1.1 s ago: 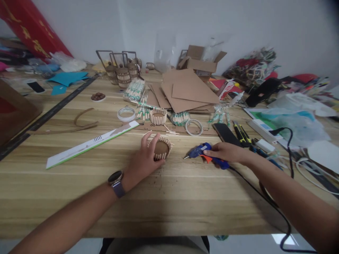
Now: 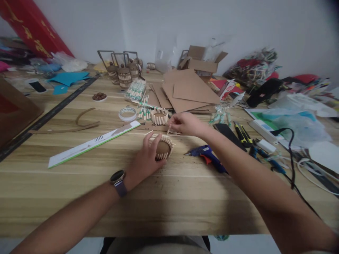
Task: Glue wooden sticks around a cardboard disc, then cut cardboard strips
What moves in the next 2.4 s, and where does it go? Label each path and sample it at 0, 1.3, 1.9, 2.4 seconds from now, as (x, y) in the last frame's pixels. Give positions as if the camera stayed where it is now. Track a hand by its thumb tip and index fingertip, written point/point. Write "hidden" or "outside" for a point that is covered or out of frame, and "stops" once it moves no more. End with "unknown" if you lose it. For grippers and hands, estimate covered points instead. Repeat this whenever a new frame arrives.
single wooden stick: (169, 130) (166, 142) hidden hidden
right hand: (172, 128)/(169, 129) (171, 153)/(168, 153) stops

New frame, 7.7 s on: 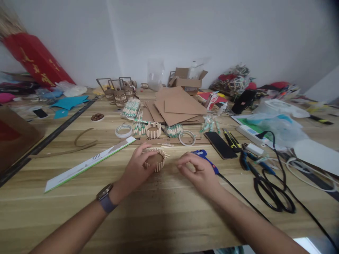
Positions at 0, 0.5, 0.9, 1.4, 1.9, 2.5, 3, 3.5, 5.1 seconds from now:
cardboard disc ringed with sticks: (155, 160) (156, 157) (156, 157) (154, 159) (156, 164) (200, 176) (201, 176) (187, 174) (161, 151)
bunch of short wooden sticks: (162, 145) (162, 145) (162, 145) (162, 145) (162, 145) (161, 147) (164, 151) (161, 144) (113, 166)
left hand: (158, 162)/(158, 154) (163, 168)/(164, 172) (158, 168)/(159, 174) (133, 154)/(134, 160) (139, 155)/(138, 152) (164, 159)/(159, 147) (163, 161)/(157, 149) (168, 157)/(171, 149) unknown
right hand: (179, 161)/(176, 166) (166, 167)/(167, 170) (167, 169)/(165, 172) (165, 163)/(162, 159) (161, 173)/(156, 171) (203, 191)/(198, 188) (202, 190)/(200, 188) (185, 185)/(182, 183) (165, 159)/(161, 153)

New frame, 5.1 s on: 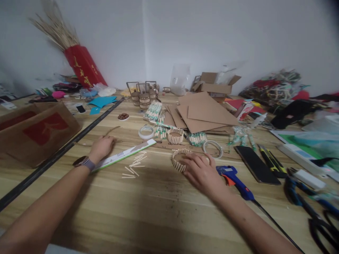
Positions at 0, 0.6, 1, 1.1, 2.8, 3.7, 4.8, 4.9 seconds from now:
blue hot glue gun: (230, 175) (230, 175) (236, 169) (234, 166) (238, 170) stops
long cardboard strip: hidden (161, 200) (186, 200) (186, 205) (191, 207) (224, 231) (207, 211) (210, 213)
curved cardboard strip: hidden (162, 187) (181, 189) (181, 191) (201, 198) stops
black scissors: (320, 222) (320, 222) (320, 222) (320, 222) (320, 222) (320, 222) outside outside
right hand: (186, 169)/(182, 162) (235, 185)/(236, 180) (238, 175)/(241, 173) (234, 169)/(235, 166) (290, 242)/(270, 238) (234, 229)/(219, 220) outside unknown

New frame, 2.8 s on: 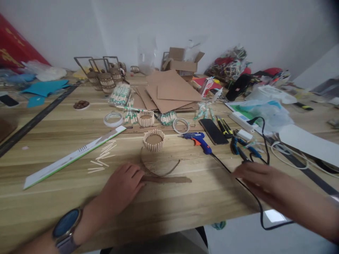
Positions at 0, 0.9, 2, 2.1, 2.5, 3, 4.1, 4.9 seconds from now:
long cardboard strip: (159, 179) (175, 192) (165, 183) (166, 185) (152, 170) (151, 169) (160, 180) (160, 184)
black scissors: (248, 164) (248, 164) (275, 191) (256, 191) (171, 190) (167, 191) (179, 190) (200, 166)
left hand: (140, 180)/(142, 178) (173, 204)/(163, 212) (164, 171)/(159, 177) (166, 171)/(161, 176) (160, 171)/(158, 175) (158, 171)/(156, 174) (158, 169)/(156, 174) (148, 175)/(153, 177)
right hand: (228, 180)/(217, 182) (191, 185)/(181, 182) (265, 184)/(258, 168) unknown

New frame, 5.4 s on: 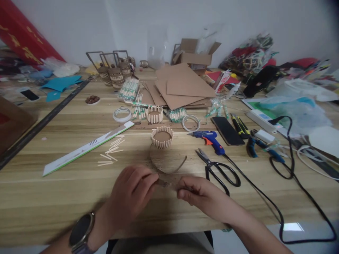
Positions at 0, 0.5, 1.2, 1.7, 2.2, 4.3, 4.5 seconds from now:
long cardboard strip: (167, 181) (168, 181) (168, 182) (169, 181) (167, 180) (157, 199) (162, 198)
left hand: (152, 183)/(161, 177) (163, 185)/(160, 194) (165, 184)/(167, 191) (167, 185)/(172, 188) (164, 181)/(167, 187) (173, 231)/(175, 189) (172, 220)/(173, 184)
right hand: (175, 191)/(187, 201) (183, 178)/(176, 169) (174, 179)/(172, 180) (176, 181)/(173, 186) (175, 178)/(170, 183) unknown

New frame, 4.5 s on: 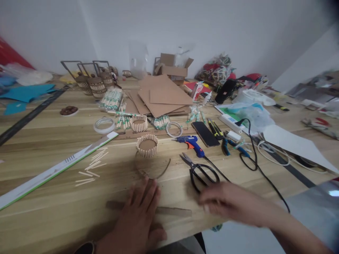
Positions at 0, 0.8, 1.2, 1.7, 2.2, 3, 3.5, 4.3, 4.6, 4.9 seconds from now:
long cardboard strip: (151, 209) (152, 198) (156, 211) (160, 210) (153, 210) (145, 208) (153, 204) (139, 207) stops
roll of white double-sided tape: (174, 129) (181, 123) (172, 169) (169, 172) (222, 225) (186, 218) (191, 219) (169, 236) stops
left hand: (162, 231)/(162, 191) (154, 202)/(155, 176) (151, 194)/(155, 184) (151, 204)/(158, 207) (141, 210)/(144, 217) (132, 239)/(139, 221) outside/(148, 220) (121, 209)/(129, 207) (122, 207)/(125, 215) (91, 197)/(100, 191)
right hand: (198, 186)/(201, 198) (178, 136)/(181, 137) (171, 184)/(173, 190) (172, 184)/(166, 183) (199, 222)/(209, 232) (159, 211)/(171, 208) (163, 213)/(176, 212) (143, 238)/(153, 229) (145, 239)/(153, 230) (146, 242)/(154, 230)

